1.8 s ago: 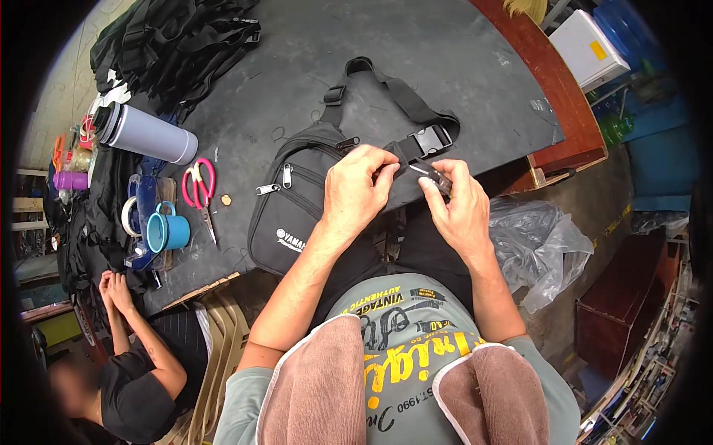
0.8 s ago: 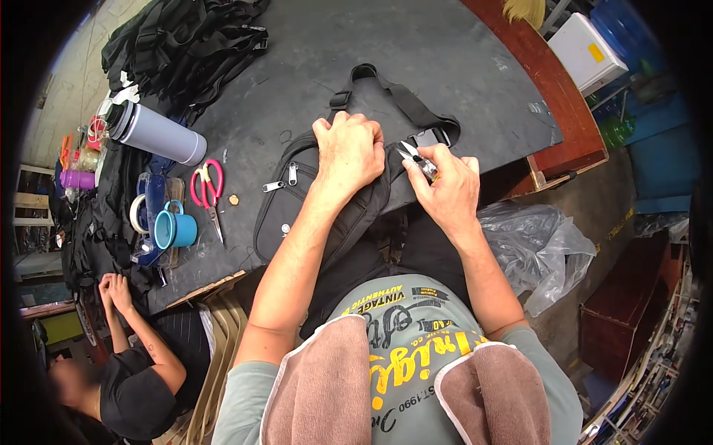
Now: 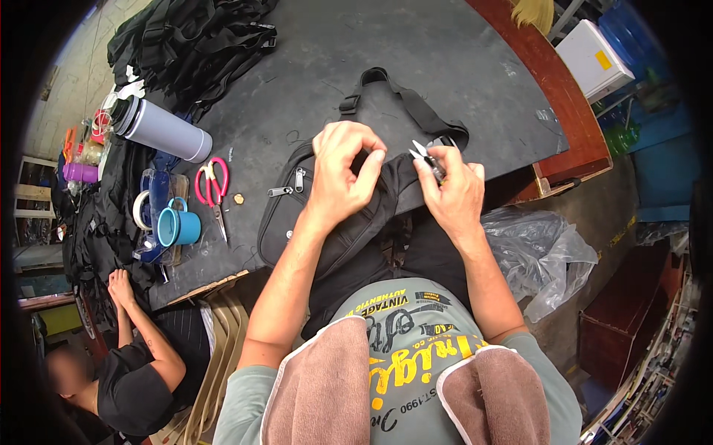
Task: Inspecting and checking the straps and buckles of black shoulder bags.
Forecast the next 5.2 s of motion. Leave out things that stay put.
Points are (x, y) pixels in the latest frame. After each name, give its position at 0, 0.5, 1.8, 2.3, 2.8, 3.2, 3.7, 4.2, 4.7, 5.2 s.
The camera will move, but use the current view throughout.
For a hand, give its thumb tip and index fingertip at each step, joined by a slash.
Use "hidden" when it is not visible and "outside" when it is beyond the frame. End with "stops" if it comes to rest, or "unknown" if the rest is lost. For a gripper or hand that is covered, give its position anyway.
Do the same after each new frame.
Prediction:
black Yamaha shoulder bag: (332, 214) (324, 216) (330, 218) (330, 221) (330, 221) (330, 222) (328, 222) (328, 220) (325, 223) (339, 226)
small thread snips: (429, 160) (347, 107) (375, 130) (375, 130) (367, 134) (362, 132) (364, 129) (343, 132) (358, 104) (482, 53)
left hand: (378, 154)/(375, 152) (358, 189)/(349, 160) (360, 144)/(344, 125) (336, 133)/(335, 135) (337, 135)/(338, 139) (337, 134)/(337, 138) (309, 135)/(310, 121) (313, 135)/(313, 132) (276, 123)/(287, 126) (337, 194)/(338, 156)
right hand: (416, 163)/(431, 155) (325, 124)/(347, 104) (362, 133)/(373, 135) (363, 137)/(374, 123) (359, 138)/(365, 127) (354, 138)/(364, 130) (355, 135)/(365, 127) (332, 139)/(341, 131) (342, 107)/(351, 101) (478, 55)/(476, 51)

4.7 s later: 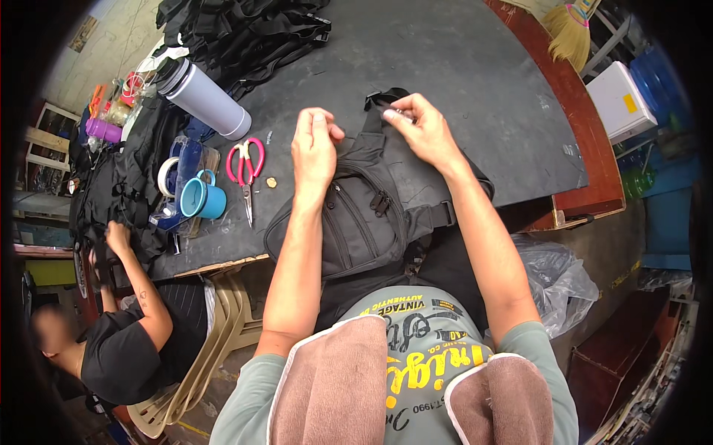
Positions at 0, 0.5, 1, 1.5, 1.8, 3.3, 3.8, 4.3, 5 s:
black Yamaha shoulder bag: (352, 220) (368, 225) (379, 198) (382, 203) (378, 204) outside hidden outside outside
small thread snips: (401, 112) (525, 85) hidden hidden hidden (519, 151) (513, 152) (497, 150) (499, 152)
left hand: (321, 115)/(331, 120) (371, 194)/(379, 158) (382, 131)/(381, 121) (372, 138)/(374, 125) (367, 139)/(369, 127) outside unknown
right hand: (386, 112)/(394, 108) (520, 85)/(516, 80) (498, 144)/(504, 146) (478, 138)/(467, 152) (455, 146)/(448, 148) (504, 146)/(504, 150) (500, 146)/(501, 150) (502, 156)/(513, 142) (514, 276)/(517, 277)

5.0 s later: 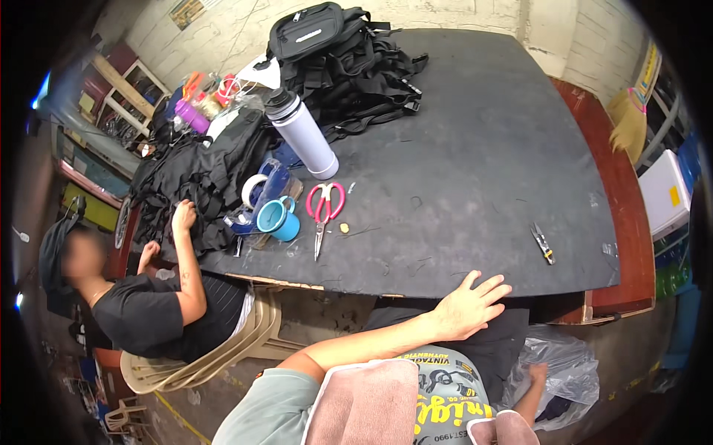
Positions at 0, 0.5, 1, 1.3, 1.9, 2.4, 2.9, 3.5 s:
large clear plastic bag: (557, 376) (553, 365) (558, 365) (544, 377) (546, 377) (541, 383) (540, 383) (532, 388)
left hand: (484, 329)/(502, 306) (485, 328)/(498, 307) (484, 329)/(498, 310) (476, 331)/(497, 312) (469, 327)/(492, 308) (477, 322)/(491, 307) (503, 311)/(510, 299) (511, 312)/(512, 297)
right hand: (534, 365)/(537, 366) (537, 366)/(540, 371) (613, 366)/(612, 356) (576, 369)/(570, 369) (555, 368)/(544, 362) (534, 379)/(543, 383) (546, 377)/(560, 382) (533, 384)/(537, 395)

